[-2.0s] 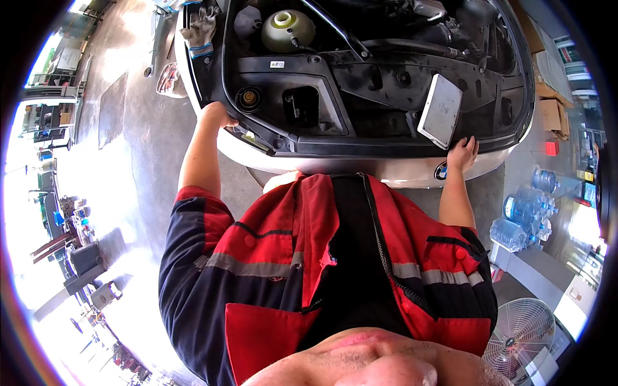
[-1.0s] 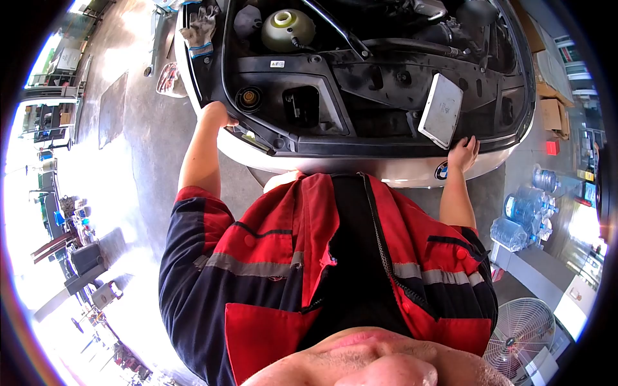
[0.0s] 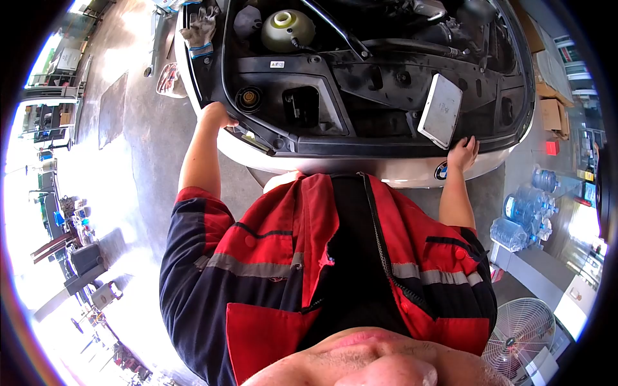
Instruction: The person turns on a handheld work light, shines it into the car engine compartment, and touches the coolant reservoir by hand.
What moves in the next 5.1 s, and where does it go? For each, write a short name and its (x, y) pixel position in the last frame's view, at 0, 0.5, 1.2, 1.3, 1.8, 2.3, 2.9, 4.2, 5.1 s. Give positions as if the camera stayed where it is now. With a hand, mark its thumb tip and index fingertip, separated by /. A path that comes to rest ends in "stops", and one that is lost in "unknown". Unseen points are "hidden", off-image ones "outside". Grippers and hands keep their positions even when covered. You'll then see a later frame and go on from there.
left hand: (235, 126)/(221, 120) (236, 126)/(221, 120) (235, 125)/(221, 120) (235, 125)/(221, 120) (235, 125)/(221, 119) (235, 125)/(221, 120) (235, 125)/(221, 119) (289, 48)/(279, 40) (310, 45)/(298, 40)

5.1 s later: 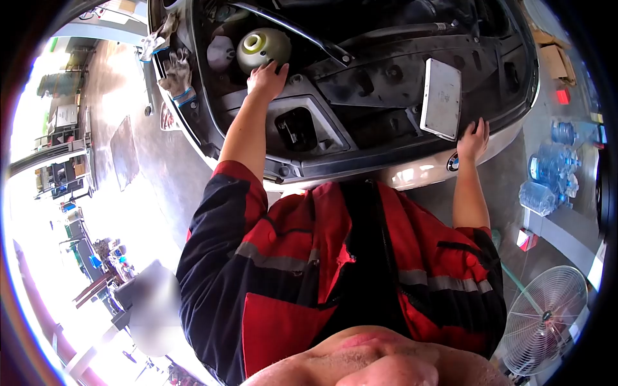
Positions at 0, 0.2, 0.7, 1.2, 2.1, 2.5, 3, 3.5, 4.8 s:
flat rectangular silver work light: (441, 99) (441, 99) (441, 99) (436, 96) (368, 129) (364, 136) (310, 125) (286, 102) (297, 48)
left hand: (286, 65)/(275, 61) (286, 66)/(276, 62) (287, 64)/(273, 57) (337, 118)/(329, 105) (350, 151)/(360, 138) (335, 154)/(349, 141) (276, 146)/(290, 133) (253, 104)/(267, 102) (218, 62)/(214, 58)
right hand: (473, 122)/(481, 117) (472, 122)/(481, 116) (475, 113)/(485, 111) (455, 95)/(448, 94) (391, 133)/(377, 123) (384, 140)/(369, 130) (329, 128)/(320, 118) (298, 97)/(296, 100) (301, 46)/(293, 45)

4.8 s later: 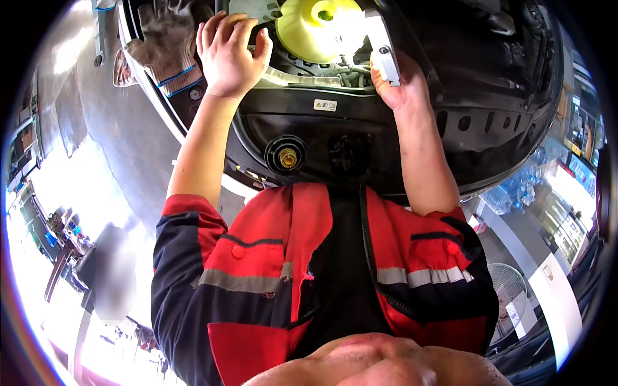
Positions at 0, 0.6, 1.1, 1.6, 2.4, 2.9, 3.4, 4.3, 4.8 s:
left hand: (261, 29)/(255, 21) (262, 27)/(250, 6) (266, 34)/(256, 24) (247, 26)/(214, 4) (263, 24)/(218, 1) (261, 25)/outside (263, 24)/outside (265, 24)/(212, 1) (265, 23)/(212, 2)

